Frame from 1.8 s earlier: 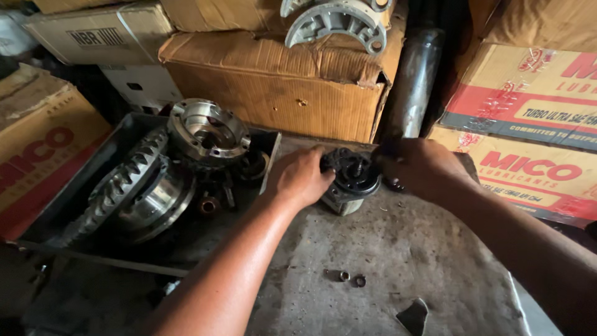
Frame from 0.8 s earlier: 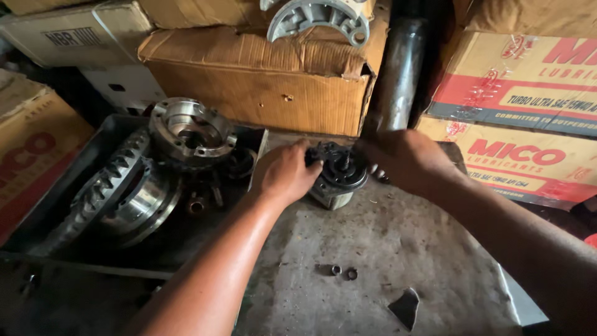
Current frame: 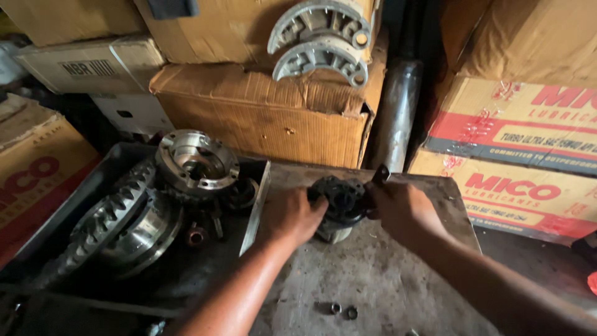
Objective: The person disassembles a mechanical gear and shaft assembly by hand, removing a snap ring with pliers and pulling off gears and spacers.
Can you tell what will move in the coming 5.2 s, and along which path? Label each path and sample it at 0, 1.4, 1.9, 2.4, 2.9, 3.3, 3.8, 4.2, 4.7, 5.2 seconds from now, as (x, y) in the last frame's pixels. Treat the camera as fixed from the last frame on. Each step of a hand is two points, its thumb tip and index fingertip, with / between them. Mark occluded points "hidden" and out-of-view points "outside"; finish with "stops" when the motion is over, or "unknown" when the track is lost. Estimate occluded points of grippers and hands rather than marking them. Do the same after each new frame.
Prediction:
black and silver gear pump with shaft: (338, 207) (344, 217) (339, 220) (346, 219) (342, 218) (345, 216) (349, 222) (352, 221) (338, 212) (338, 216)
flat dark metal blade with a hole: (378, 183) (369, 181) (364, 192) (369, 191) (370, 189) (380, 174) (374, 189) (386, 181) (378, 184) (366, 176)
left hand: (328, 199)/(308, 201) (325, 202)/(321, 187) (331, 211)/(323, 181) (335, 216)/(315, 200) (334, 215)/(317, 201) (332, 215)/(315, 198) (344, 217)/(332, 192) (348, 242)/(331, 187) (328, 225)/(319, 176) (332, 215)/(317, 181)
right hand: (371, 185)/(373, 202) (363, 192)/(363, 180) (359, 204)/(360, 192) (361, 201)/(371, 200) (362, 202)/(364, 197) (369, 190)/(379, 194) (371, 204)/(374, 198) (376, 196)/(382, 199) (359, 192)/(355, 198) (352, 193)/(362, 190)

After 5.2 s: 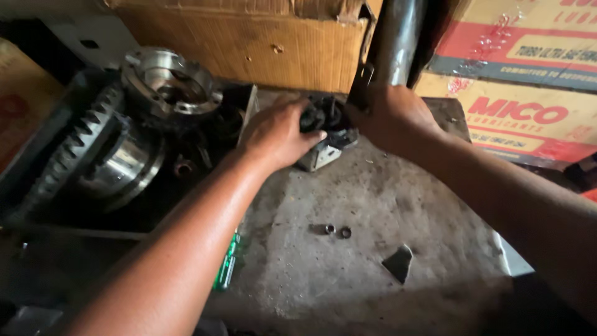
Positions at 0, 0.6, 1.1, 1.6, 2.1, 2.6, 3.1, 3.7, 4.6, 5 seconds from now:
black and silver gear pump with shaft: (326, 130) (315, 124) (315, 124) (315, 124) (315, 124) (315, 124) (315, 124) (317, 123) (324, 128) (316, 127)
flat dark metal blade with a hole: (360, 88) (358, 88) (356, 90) (343, 95) (353, 94) (351, 97) (344, 99) (347, 94) (362, 102) (325, 132)
left hand: (322, 136)/(305, 98) (318, 178)/(315, 172) (312, 175)/(308, 169) (312, 180)/(308, 173) (325, 184)/(318, 177) (338, 202)/(332, 198) (309, 145)/(297, 141) (299, 132)/(288, 118) (317, 156)/(295, 125) (318, 158)/(293, 124)
right hand: (344, 108)/(355, 106) (347, 107)/(355, 108) (346, 112)/(355, 111) (336, 115)/(339, 112) (342, 111)/(354, 115) (338, 113)/(352, 117) (336, 118)/(347, 120) (342, 121)/(345, 116) (355, 119)/(360, 119) (321, 143)/(324, 134)

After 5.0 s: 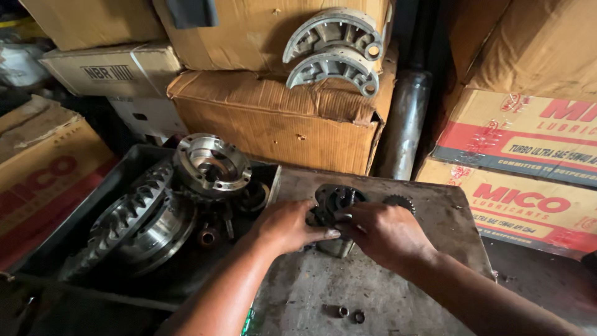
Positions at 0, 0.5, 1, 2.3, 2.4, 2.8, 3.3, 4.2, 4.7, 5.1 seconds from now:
flat dark metal blade with a hole: (343, 217) (403, 189) (396, 196) (389, 196) (380, 203) (386, 200) (391, 203) (402, 195) (396, 207) (392, 198)
left hand: (335, 239)/(312, 204) (334, 238)/(316, 209) (336, 240)/(314, 213) (336, 237)/(314, 214) (336, 238)/(313, 215) (334, 241)/(312, 218) (335, 242)/(312, 218) (335, 240)/(313, 218) stops
right hand: (340, 227)/(342, 218) (402, 190)/(394, 200) (395, 198)/(390, 202) (386, 193)/(381, 207) (376, 208)/(375, 213) (383, 201)/(381, 211) (394, 200)/(391, 206) (399, 199)/(398, 202) (396, 207)/(393, 221) (391, 203)/(388, 207)

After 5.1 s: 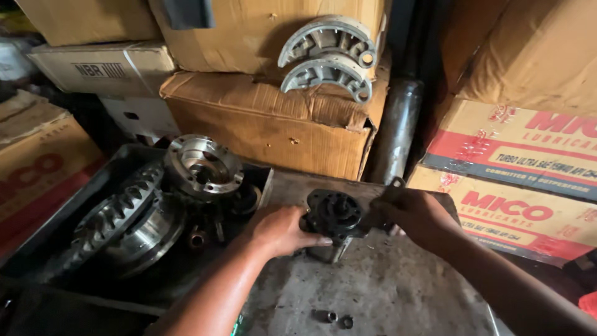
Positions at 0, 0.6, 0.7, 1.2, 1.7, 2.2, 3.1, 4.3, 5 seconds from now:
black and silver gear pump with shaft: (335, 222) (337, 222) (333, 224) (331, 222) (335, 221) (334, 222) (339, 222) (354, 233) (351, 229)
flat dark metal blade with a hole: (384, 203) (380, 207) (384, 201) (374, 206) (381, 200) (378, 194) (385, 197) (394, 212) (399, 216)
left hand: (326, 245)/(310, 221) (328, 244)/(306, 222) (327, 245)/(306, 220) (327, 243)/(306, 222) (326, 246)/(302, 219) (327, 245)/(309, 221) (339, 246)/(308, 230) (353, 259)/(319, 217) (346, 251)/(320, 208)
right hand: (383, 207)/(380, 211) (378, 210)/(375, 216) (380, 202)/(376, 209) (370, 210)/(373, 218) (381, 200)/(378, 207) (375, 195)/(376, 201) (381, 199)/(377, 205) (388, 219)/(396, 224) (391, 220)/(387, 223)

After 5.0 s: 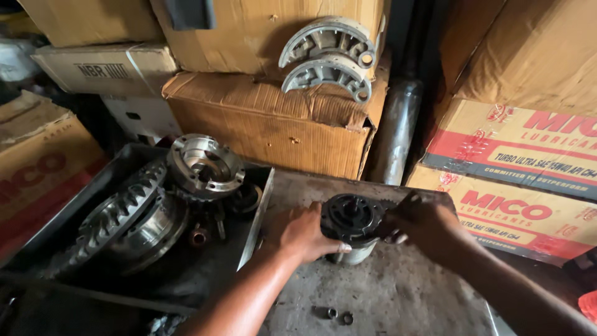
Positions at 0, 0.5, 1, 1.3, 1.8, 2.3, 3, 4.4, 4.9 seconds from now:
black and silver gear pump with shaft: (352, 227) (351, 223) (352, 228) (350, 229) (349, 227) (352, 226) (333, 217) stops
flat dark metal blade with a hole: (399, 214) (403, 207) (402, 204) (394, 211) (391, 210) (385, 208) (385, 194) (368, 204) (374, 199)
left hand: (347, 249)/(320, 206) (343, 249)/(318, 204) (347, 252)/(319, 208) (348, 251)/(318, 206) (346, 248)/(324, 206) (345, 249)/(319, 208) (334, 240)/(314, 214) (329, 251)/(310, 193) (330, 253)/(311, 196)
right hand: (392, 218)/(387, 221) (394, 210)/(390, 216) (393, 208)/(391, 214) (384, 218)/(380, 227) (377, 219)/(377, 226) (378, 214)/(378, 224) (382, 193)/(370, 203) (362, 212)/(360, 223) (369, 208)/(370, 216)

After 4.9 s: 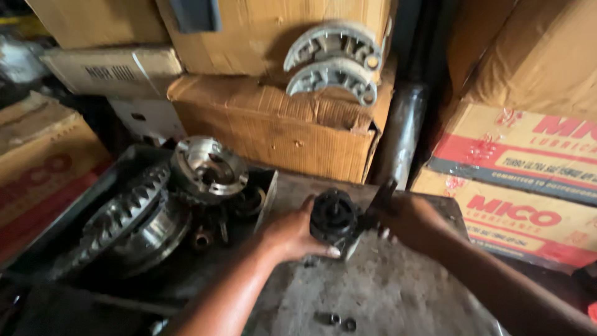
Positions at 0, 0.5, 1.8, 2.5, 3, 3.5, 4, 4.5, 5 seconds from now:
flat dark metal blade with a hole: (379, 203) (381, 201) (374, 213) (380, 201) (380, 206) (375, 211) (381, 208) (371, 217) (379, 203)
right hand: (374, 213)/(374, 221) (377, 214)/(374, 218) (377, 224)/(382, 220) (372, 216)/(378, 220) (374, 223)/(376, 224) (369, 228)/(370, 227) (369, 226)/(372, 230) (363, 241)/(360, 238) (379, 201)/(374, 211)

